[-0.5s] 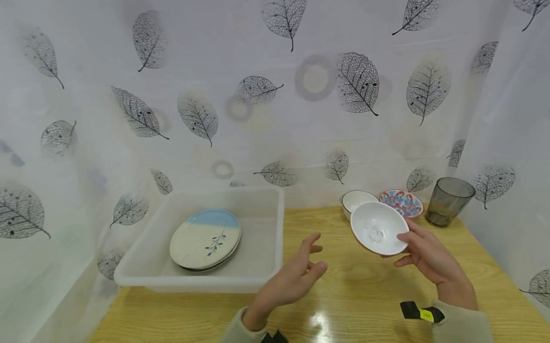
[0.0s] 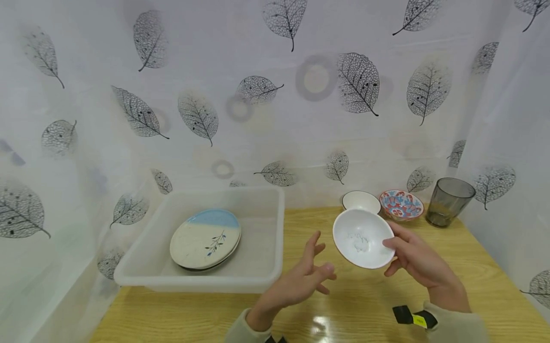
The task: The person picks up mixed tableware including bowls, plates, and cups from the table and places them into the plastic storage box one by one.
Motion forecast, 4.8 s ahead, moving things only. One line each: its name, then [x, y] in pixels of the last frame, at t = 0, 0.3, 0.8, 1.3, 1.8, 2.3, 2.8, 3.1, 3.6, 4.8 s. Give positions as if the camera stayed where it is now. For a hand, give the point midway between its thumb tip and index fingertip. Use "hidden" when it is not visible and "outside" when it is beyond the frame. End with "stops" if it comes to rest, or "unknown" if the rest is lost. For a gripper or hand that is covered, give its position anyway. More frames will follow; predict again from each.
orange bowl with white interior: [363, 239] [352, 248] [345, 251] [343, 251] [336, 251] [316, 251] [291, 250] [277, 235] [263, 216] [253, 199]
left hand: [326, 246] [328, 248] [330, 248] [330, 247] [320, 244] [300, 241] [279, 234] [270, 220] [256, 203] [243, 193]
right hand: [379, 231] [367, 237] [359, 239] [358, 240] [355, 241] [338, 246] [319, 259] [306, 272] [287, 267] [275, 243]

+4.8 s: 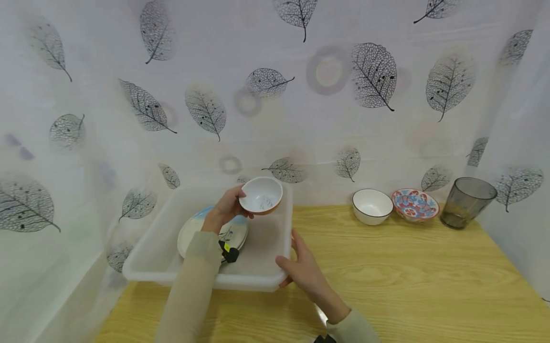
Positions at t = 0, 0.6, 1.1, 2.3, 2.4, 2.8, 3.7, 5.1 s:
orange bowl with white interior: [261, 196] [265, 203] [265, 206] [266, 216] stops
left hand: [250, 190] [255, 200] [258, 206] [259, 216] [259, 217] [261, 220] [263, 218] [254, 206]

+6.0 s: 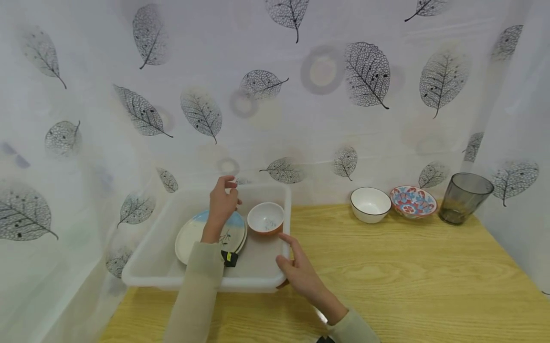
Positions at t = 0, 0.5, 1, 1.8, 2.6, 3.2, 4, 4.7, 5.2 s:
left hand: [234, 183] [232, 175] [240, 184] [253, 195] [290, 212] [310, 223] [315, 229] stops
right hand: [277, 246] [277, 246] [278, 247] [278, 246] [291, 242] [332, 226] [409, 229] [416, 215] [422, 211]

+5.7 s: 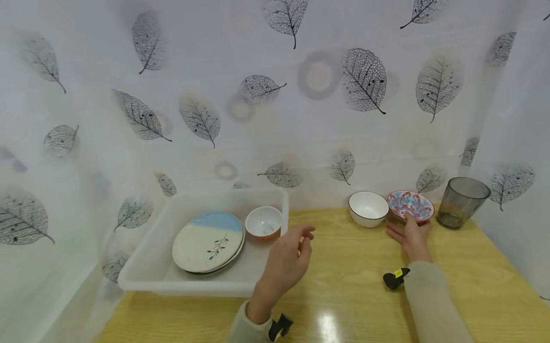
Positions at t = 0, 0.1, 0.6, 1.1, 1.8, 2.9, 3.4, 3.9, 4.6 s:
red and blue patterned bowl: [410, 207] [410, 207] [413, 213] [413, 225] [411, 231] [406, 234] [397, 226] [382, 222] [356, 233]
left hand: [311, 235] [312, 236] [312, 236] [314, 237] [314, 237] [315, 238] [316, 235] [318, 232] [323, 230]
right hand: [417, 215] [417, 216] [418, 222] [424, 232] [429, 238] [425, 238] [420, 226] [404, 216] [377, 221]

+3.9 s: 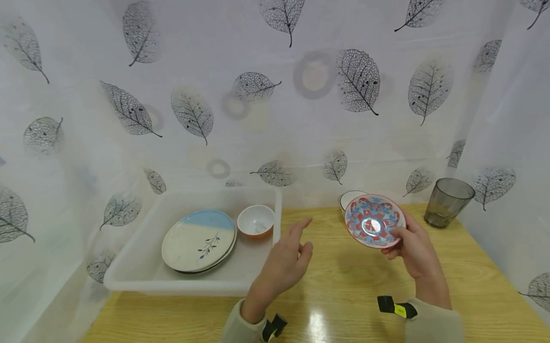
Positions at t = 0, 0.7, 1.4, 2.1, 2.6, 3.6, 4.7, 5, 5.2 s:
red and blue patterned bowl: [375, 221] [351, 231] [340, 250] [339, 259] [333, 262] [276, 237] [260, 194] [257, 188] [255, 190]
left hand: [312, 231] [317, 229] [319, 231] [324, 239] [315, 241] [276, 210] [251, 182] [247, 180] [245, 182]
right hand: [395, 215] [369, 220] [352, 231] [350, 236] [346, 238] [302, 231] [279, 240] [274, 246] [274, 247]

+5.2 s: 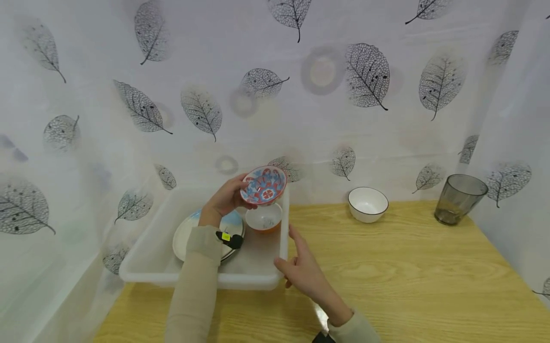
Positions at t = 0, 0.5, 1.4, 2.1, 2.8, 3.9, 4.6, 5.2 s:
red and blue patterned bowl: [263, 186] [261, 190] [261, 199] [260, 206] [260, 208] stops
left hand: [253, 179] [250, 186] [248, 193] [249, 200] [250, 205] [250, 209] stops

